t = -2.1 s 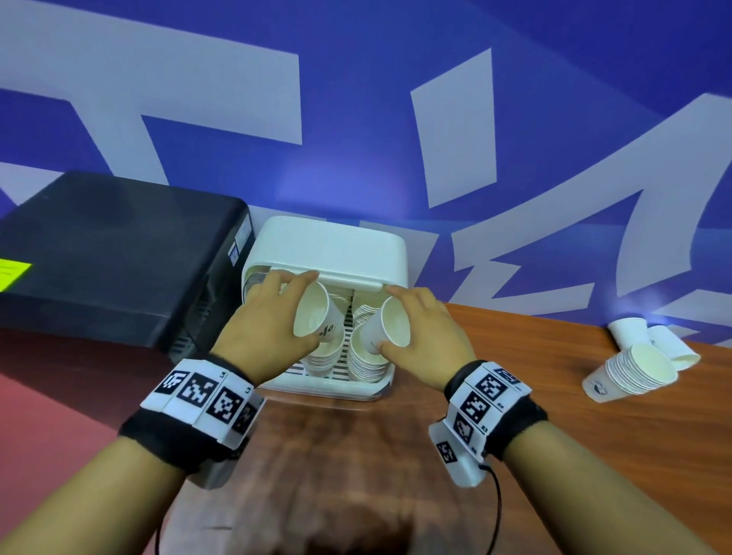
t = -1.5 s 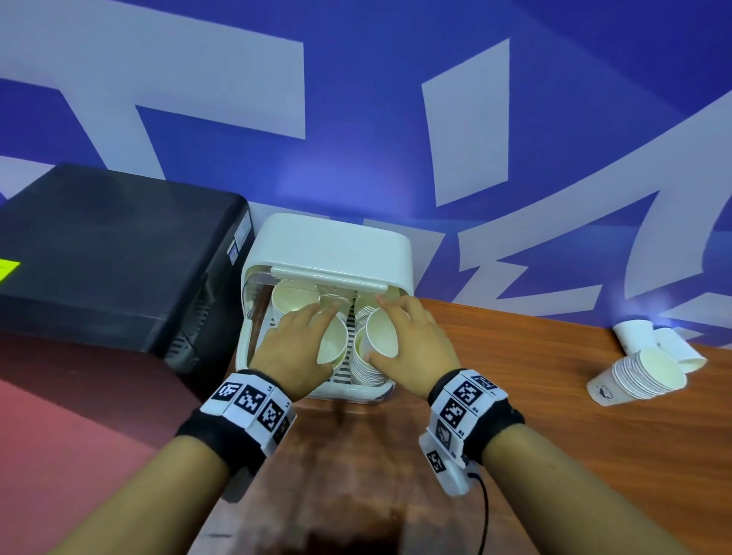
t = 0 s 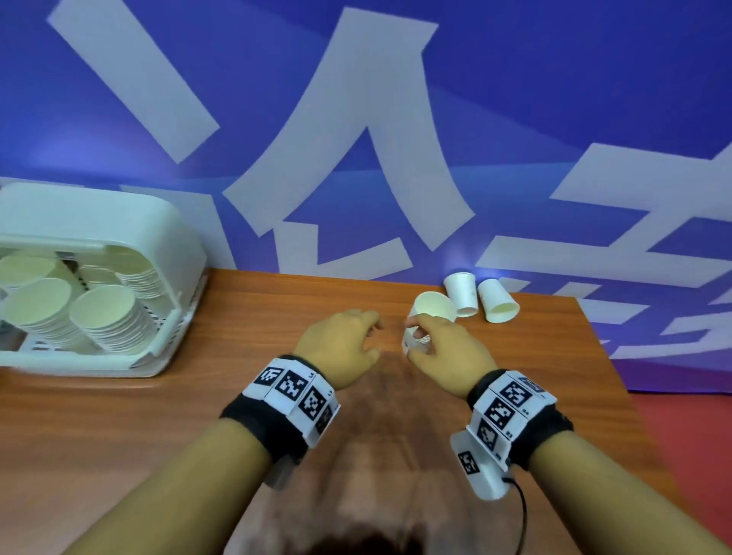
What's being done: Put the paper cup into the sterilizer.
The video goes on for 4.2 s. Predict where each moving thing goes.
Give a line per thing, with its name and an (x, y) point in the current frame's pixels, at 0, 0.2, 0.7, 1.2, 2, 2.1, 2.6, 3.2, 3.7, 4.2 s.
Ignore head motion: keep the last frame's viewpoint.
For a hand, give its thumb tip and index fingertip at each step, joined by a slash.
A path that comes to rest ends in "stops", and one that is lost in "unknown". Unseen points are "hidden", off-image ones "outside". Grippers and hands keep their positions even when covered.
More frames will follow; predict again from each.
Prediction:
white paper cup: (461, 293) (461, 293) (461, 293) (464, 296) (469, 311) (472, 304) (494, 272) (361, 299) (166, 316) (15, 304)
white paper cup: (498, 300) (498, 300) (498, 300) (497, 295) (496, 301) (501, 298) (530, 286) (432, 289) (250, 299) (138, 304)
stack of white paper cups: (427, 319) (444, 314) (428, 327) stops
left hand: (378, 345)/(383, 324) (452, 329)/(453, 311) (481, 278)/(479, 261) (476, 279)/(470, 269) (466, 294)/(470, 293) (477, 286)/(479, 291) (501, 252)/(518, 247) (362, 273)/(389, 264) (140, 291)/(178, 275) outside/(14, 281)
right hand: (402, 349)/(400, 323) (461, 336)/(457, 313) (521, 309)/(520, 289) (495, 302)/(510, 282) (492, 308)/(506, 291) (496, 307)/(512, 288) (524, 297)/(546, 270) (429, 302)/(445, 253) (232, 314)/(255, 256) (117, 317)/(140, 262)

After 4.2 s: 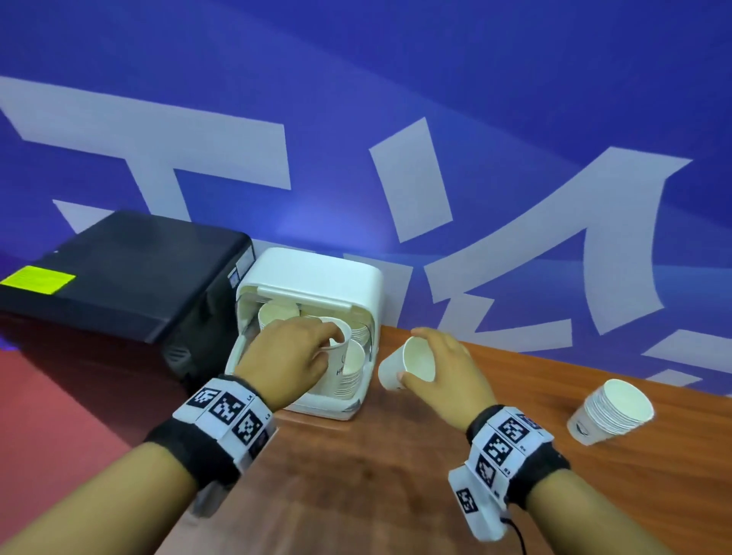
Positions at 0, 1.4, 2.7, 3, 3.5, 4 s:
white paper cup: (332, 354) (290, 329) (299, 338) stops
white paper cup: (406, 364) (331, 347) (345, 355) stops
left hand: (327, 352)/(345, 338) (277, 345)/(294, 344) (430, 388)/(446, 366) (542, 417)/(548, 394) (597, 412)/(587, 367) (616, 429)/(601, 384)
right hand: (401, 374)/(412, 329) (319, 354)/(335, 320) (479, 428)/(494, 392) (600, 464)/(602, 428) (649, 445)/(657, 393) (618, 436)/(613, 396)

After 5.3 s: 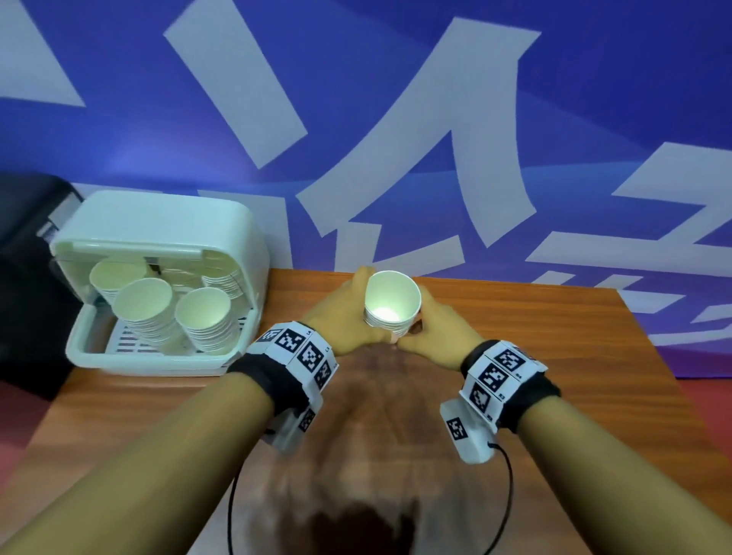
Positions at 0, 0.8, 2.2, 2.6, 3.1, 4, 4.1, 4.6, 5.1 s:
stack of white paper cups: (391, 307) (109, 336) (117, 307) (138, 315) (105, 323) (123, 307) (121, 313) (117, 317) (123, 313)
stack of white paper cups: (151, 316) (151, 316) hidden (101, 320) (45, 316) (51, 316) (46, 317) (36, 307) hidden
left hand: (399, 340)/(386, 284) (117, 375)/(123, 293) (101, 310)/(117, 270) (116, 323)/(120, 269) (113, 341)/(130, 283) (118, 336)/(107, 325) (119, 340)/(99, 326) (87, 313)/(114, 311) (104, 294)/(123, 284)
right hand: (392, 341)/(396, 285) (107, 372)/(122, 300) (107, 311)/(115, 285) (139, 335)/(142, 324) (99, 312)/(102, 304) (121, 293)/(145, 273) (120, 301)/(144, 285) (115, 307)/(142, 294) (119, 304)/(152, 285)

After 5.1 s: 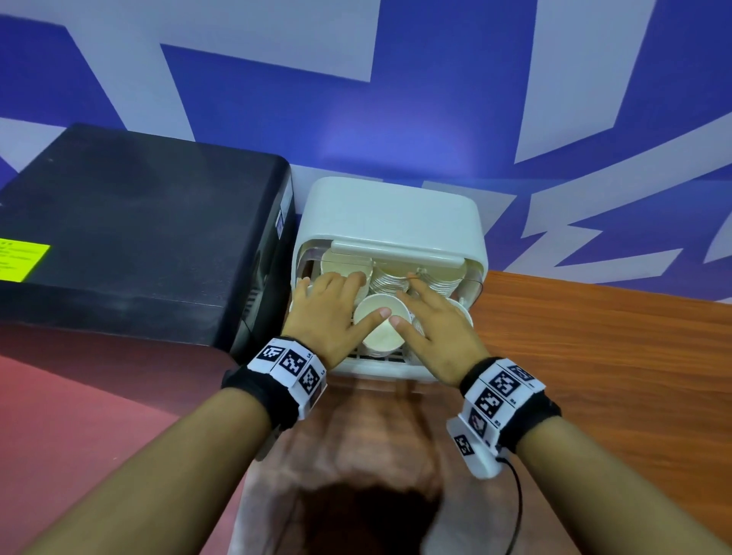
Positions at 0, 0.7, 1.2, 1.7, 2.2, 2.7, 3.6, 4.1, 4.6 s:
stack of white paper cups: (381, 324) (389, 326) (388, 316) (387, 318) (384, 307) (392, 307) (383, 310) stops
stack of white paper cups: hidden hidden (327, 299) (343, 312) (337, 294) (328, 294) hidden hidden hidden
stack of white paper cups: (455, 317) (441, 321) (434, 311) (435, 311) (447, 303) (435, 314) (430, 319) stops
clear sterilizer lid with white handle: (397, 253) (397, 253) (397, 253) (397, 253) (397, 253) (397, 253) (398, 253) (400, 252) (398, 281)
left hand: (387, 307)/(364, 287) (394, 288)/(361, 269) (390, 350)/(379, 297) (349, 351)/(355, 307) (335, 312)/(341, 302) (377, 348)/(383, 308) (381, 295)/(381, 279) (368, 280)/(380, 234) (360, 313)/(376, 272)
right hand: (387, 316)/(391, 290) (427, 337)/(421, 326) (425, 328)/(429, 318) (425, 332)/(421, 303) (402, 327)/(392, 321) (436, 340)/(434, 315) (436, 301)/(438, 294) (439, 278)/(431, 245) (442, 300)/(429, 279)

